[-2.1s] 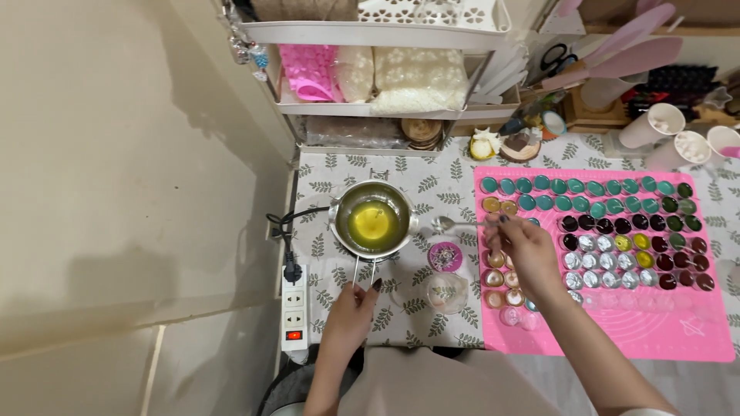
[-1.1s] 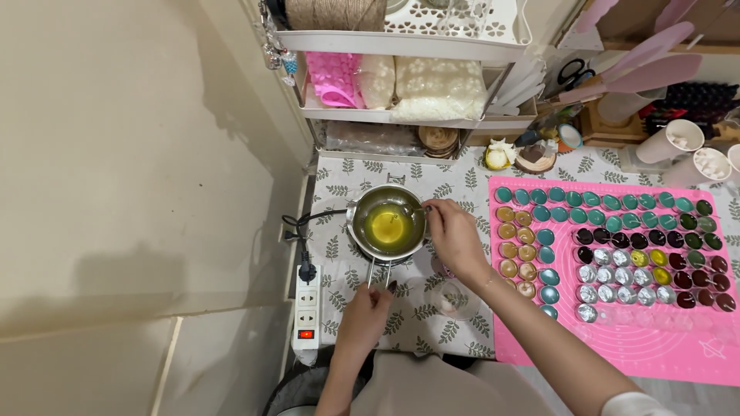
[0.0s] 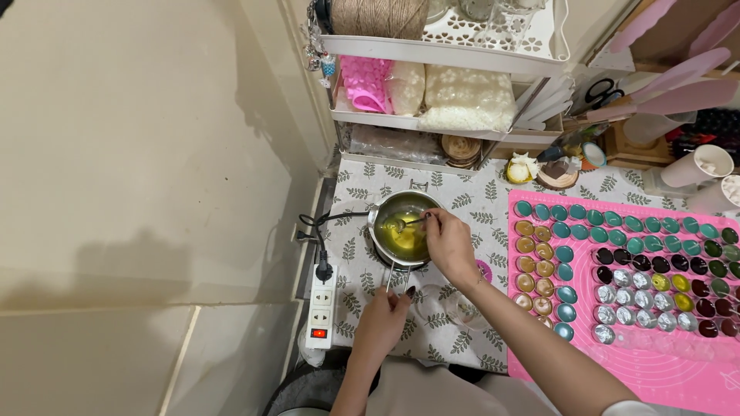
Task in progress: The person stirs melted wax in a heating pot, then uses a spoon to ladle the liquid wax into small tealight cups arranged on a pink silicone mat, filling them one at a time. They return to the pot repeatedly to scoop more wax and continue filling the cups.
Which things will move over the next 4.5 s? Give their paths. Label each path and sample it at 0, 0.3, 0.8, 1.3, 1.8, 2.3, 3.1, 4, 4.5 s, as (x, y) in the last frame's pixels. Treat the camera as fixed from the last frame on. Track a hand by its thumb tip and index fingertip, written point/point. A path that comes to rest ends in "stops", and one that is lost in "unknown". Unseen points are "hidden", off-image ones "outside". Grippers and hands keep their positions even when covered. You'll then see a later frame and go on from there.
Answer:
small metal spoon: (413, 221) (403, 226) (399, 226) (404, 225) (408, 225) (405, 229) (411, 244) (422, 245) (485, 251)
right hand: (432, 216)/(425, 214) (427, 218)/(418, 221) (419, 225)/(412, 221) (423, 224)/(417, 220) (428, 221)/(420, 218) (427, 225)/(419, 224) (429, 240)/(422, 239) (459, 241)/(444, 243) (530, 254)/(514, 255)

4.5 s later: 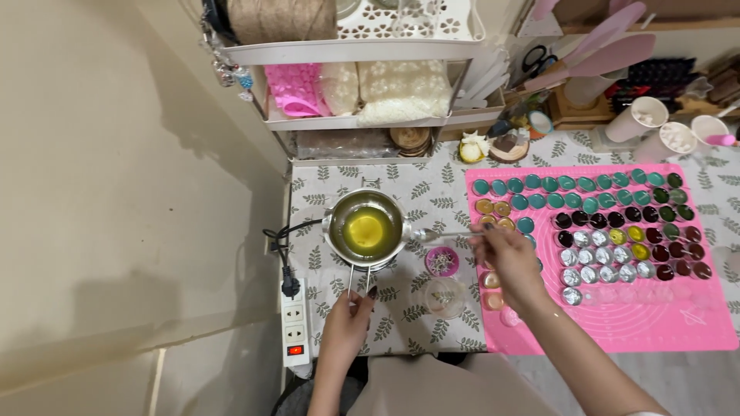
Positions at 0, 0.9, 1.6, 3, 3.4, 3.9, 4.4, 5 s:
small metal spoon: (446, 235) (389, 225) (375, 238) (364, 250) (370, 245) (397, 232) (376, 229) (360, 236)
right hand: (489, 231)/(475, 234) (411, 224)/(400, 219) (393, 232)/(385, 228) (382, 252)/(374, 246) (402, 240)/(387, 240) (437, 232)/(422, 232) (392, 221)/(386, 218) (378, 227)/(373, 231)

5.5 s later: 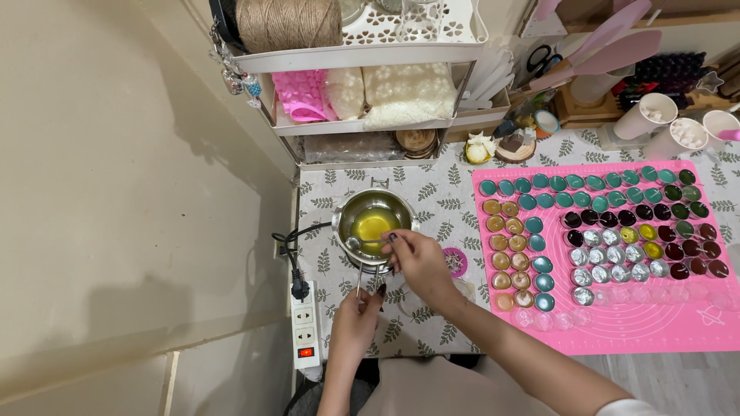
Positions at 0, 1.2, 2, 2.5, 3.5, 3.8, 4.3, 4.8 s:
steel melting pot with wire handle: (375, 226) (369, 231) (402, 218) (535, 217) (610, 227) (607, 228) (583, 229) (586, 228)
small metal spoon: (370, 242) (471, 266) (557, 256) (681, 271) (637, 231) (617, 234) (650, 231) (662, 224)
left hand: (379, 295)/(375, 308) (375, 302)/(375, 310) (406, 302)/(408, 316) (538, 309)/(540, 322) (621, 296)/(618, 311) (621, 296)/(618, 310) (598, 297)/(595, 311) (602, 295)/(600, 311)
right hand: (395, 241)/(383, 239) (488, 283)/(479, 269) (607, 276)/(586, 269) (736, 297)/(709, 286) (662, 228)/(644, 225) (646, 229)/(630, 230) (688, 230)/(669, 231) (706, 227)/(685, 226)

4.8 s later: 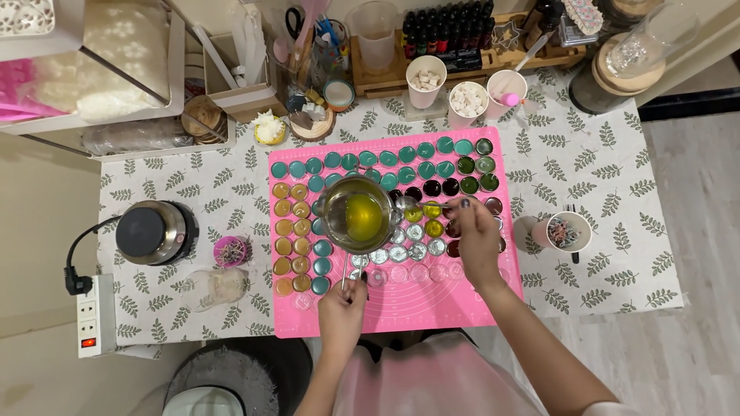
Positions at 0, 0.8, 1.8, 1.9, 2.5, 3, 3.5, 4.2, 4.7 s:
steel melting pot with wire handle: (357, 214) (364, 212) (364, 214) (369, 215) (365, 215) (364, 219) (381, 221) (363, 224) (367, 224)
small metal spoon: (428, 205) (419, 208) (402, 214) (404, 217) (436, 206) (433, 204) (413, 223) (436, 228) (412, 222)
left hand: (360, 283)/(361, 297) (367, 281)/(367, 295) (368, 284)/(367, 297) (372, 283)/(371, 297) (369, 284)/(369, 296) (368, 287)/(368, 300) (380, 288)/(378, 302) (364, 292)/(365, 303) (368, 292)/(368, 304)
right hand: (465, 205)/(451, 205) (452, 202)/(439, 204) (432, 209)/(420, 208) (428, 211)/(416, 211) (464, 202)/(451, 203) (468, 205)/(454, 205) (435, 217)/(424, 221) (468, 227)/(454, 227) (445, 222)/(431, 220)

